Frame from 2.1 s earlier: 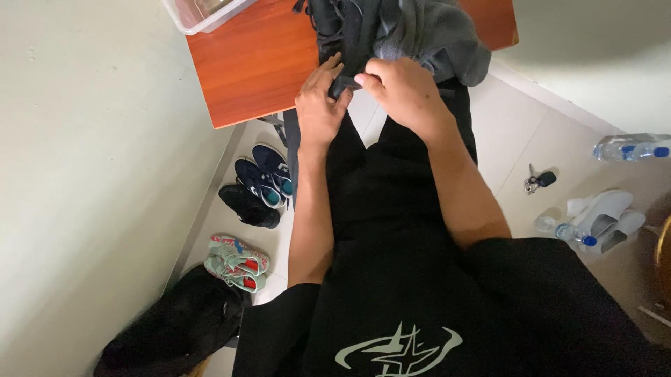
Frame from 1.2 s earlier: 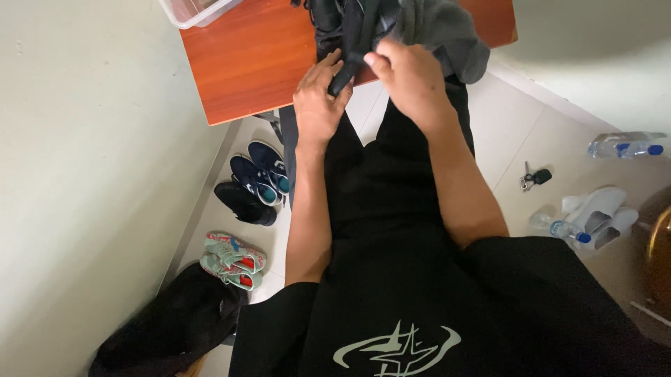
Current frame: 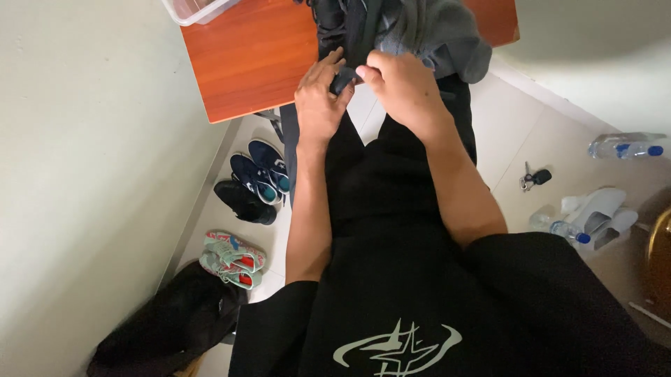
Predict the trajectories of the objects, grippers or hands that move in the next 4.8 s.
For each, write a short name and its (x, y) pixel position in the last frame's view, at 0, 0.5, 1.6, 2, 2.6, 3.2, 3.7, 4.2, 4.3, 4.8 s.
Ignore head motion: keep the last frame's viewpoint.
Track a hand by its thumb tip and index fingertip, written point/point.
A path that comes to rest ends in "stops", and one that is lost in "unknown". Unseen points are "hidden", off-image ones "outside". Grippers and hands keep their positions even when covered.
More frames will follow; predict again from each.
black sneaker: (350, 21) (346, 20) outside outside stops
small black cleaning brush: (356, 74) (392, 20) (375, 33) (363, 56) (357, 61) (373, 23) (360, 46) (359, 43) (356, 59) (370, 34)
left hand: (352, 86)/(345, 63) (353, 81)/(343, 63) (348, 77)/(339, 56) (353, 83)/(346, 55) (353, 73)/(343, 44) (351, 74)/(341, 43) (351, 76)/(342, 46) (351, 76)/(342, 46) (355, 76)/(345, 53) (350, 77)/(341, 48)
right hand: (365, 69)/(379, 79) (395, 28)/(403, 41) (381, 32)/(392, 45) (367, 46)/(384, 64) (364, 48)/(377, 72) (378, 21)/(394, 37) (367, 41)/(388, 58) (368, 37)/(380, 50) (364, 46)/(375, 65) (376, 27)/(395, 47)

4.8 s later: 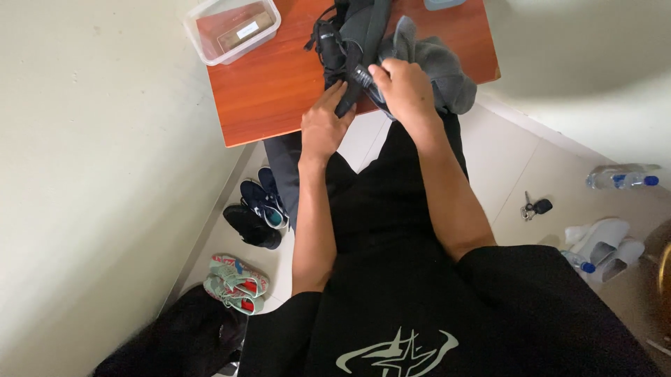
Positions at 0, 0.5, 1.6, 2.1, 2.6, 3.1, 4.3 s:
black sneaker: (353, 37) (351, 37) (348, 39) (361, 37) (356, 48) (366, 47) (371, 57)
small black cleaning brush: (369, 73) (358, 83) (358, 58) (281, 24) (268, 25) (265, 16) (265, 16)
left hand: (352, 109)/(343, 85) (351, 106)/(342, 81) (342, 112)/(337, 94) (351, 120)/(344, 101) (352, 119)/(344, 102) (363, 117)/(357, 106) (368, 132)/(362, 118)
right hand: (374, 68)/(391, 84) (365, 79)/(380, 90) (359, 65)/(368, 53) (306, 29)/(294, 25) (284, 22)/(277, 17) (399, 70)/(399, 61) (396, 83)/(398, 60)

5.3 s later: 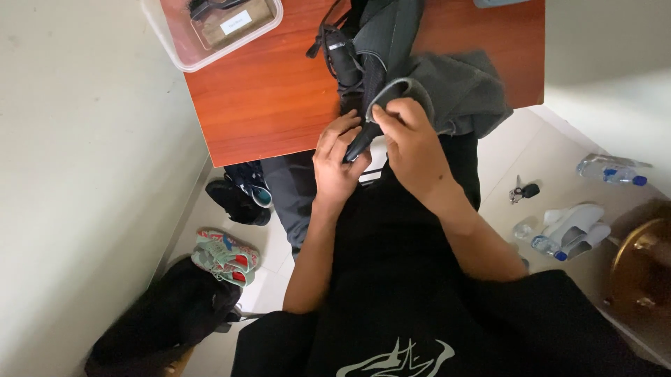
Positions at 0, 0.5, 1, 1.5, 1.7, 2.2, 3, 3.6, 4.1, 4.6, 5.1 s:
black sneaker: (377, 50) (374, 51) (376, 51) (354, 46) (354, 42) (335, 46) (331, 46) (330, 47) (336, 48) (347, 40) (350, 44)
small black cleaning brush: (222, 3) (222, 3) (222, 3) (222, 3) (222, 3) outside outside outside outside outside (410, 20)
gray cloth: (453, 92) (447, 96) (448, 95) (421, 86) (407, 72) stops
left hand: (367, 139)/(365, 129) (367, 141)/(364, 130) (372, 141)/(367, 129) (350, 140)/(341, 129) (345, 139)/(334, 121) (339, 122)/(325, 97) (337, 122)/(323, 100) (339, 124)/(323, 99) (347, 122)/(332, 100) (351, 130)/(336, 108) (355, 129)/(347, 109)
right hand: (386, 119)/(367, 108) (376, 144)/(352, 129) (393, 145)/(384, 151) (433, 71)/(431, 58) (399, 58)/(400, 33) outside outside/(238, 1) outside outside (410, 23)/(446, 30) (375, 48)/(418, 43)

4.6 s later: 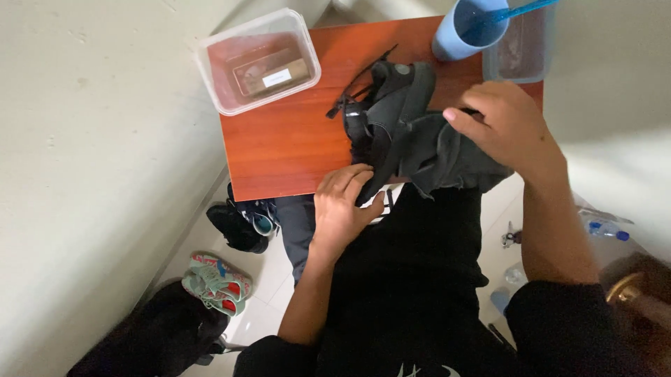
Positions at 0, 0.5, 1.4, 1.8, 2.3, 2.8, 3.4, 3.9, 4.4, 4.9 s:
black sneaker: (386, 115) (388, 118) (390, 118) (388, 118) (390, 121) (396, 125) (397, 122) (397, 120) (394, 117) (399, 121)
small black cleaning brush: (467, 110) (453, 122) (443, 145) (417, 160) (454, 141) (444, 159) (456, 134) (423, 160) (425, 167) (434, 162)
left hand: (378, 193)/(369, 174) (382, 192)/(378, 175) (379, 189)/(375, 173) (377, 188)/(371, 173) (381, 193)/(377, 178) (380, 196)/(383, 181) (380, 194)/(383, 180) (378, 191)/(380, 176) stops
right hand: (448, 114)/(477, 124) (412, 128)/(449, 125) (401, 144)/(433, 151) (406, 151)/(430, 161) (424, 135)/(448, 151) (405, 160)/(433, 166) (425, 126)/(461, 141) (420, 151)/(447, 173) (420, 154)/(446, 174) (427, 140)/(455, 167)

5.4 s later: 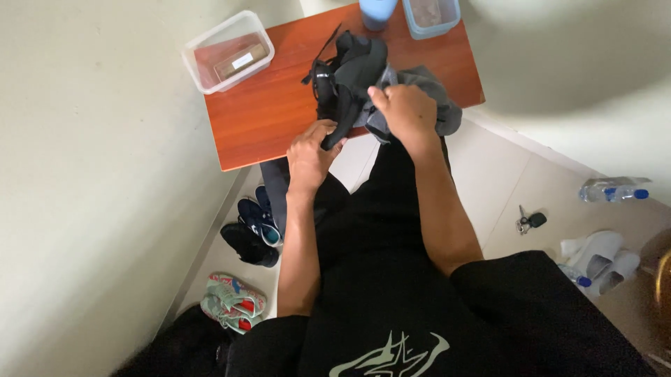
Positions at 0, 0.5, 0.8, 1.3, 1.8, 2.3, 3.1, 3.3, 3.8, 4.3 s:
small black cleaning brush: (368, 94) (363, 104) (373, 87) (365, 93) (358, 99) (357, 113) (357, 104) (364, 91) (368, 90) (361, 100)
left hand: (347, 141)/(336, 133) (345, 137)/(335, 129) (345, 137)/(336, 128) (343, 134)/(333, 126) (337, 128)/(326, 126) (339, 131)/(328, 128) stops
right hand: (371, 91)/(393, 114) (368, 100)/(397, 123) (376, 83)/(398, 109) (370, 88)/(394, 113) (359, 97)/(379, 126) (362, 108)/(386, 130) (362, 100)/(389, 122) (366, 87)/(385, 114) (372, 88)/(395, 114) (367, 98)/(389, 118)

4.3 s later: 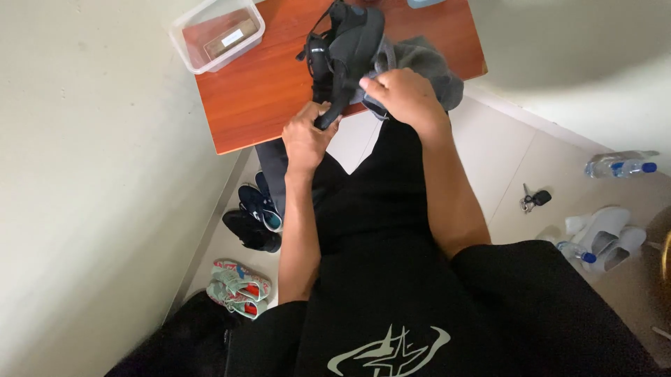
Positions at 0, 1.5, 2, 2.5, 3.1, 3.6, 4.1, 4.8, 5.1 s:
small black cleaning brush: (360, 85) (360, 77) (365, 69) (358, 81) (361, 76) (372, 68) (360, 82) (368, 72) (370, 67)
right hand: (366, 82)/(390, 102) (364, 76)/(385, 99) (372, 67)/(386, 91) (364, 80)/(385, 101) (366, 74)/(384, 100) (378, 66)/(394, 91) (366, 80)/(388, 98) (373, 69)/(393, 95) (375, 65)/(392, 88)

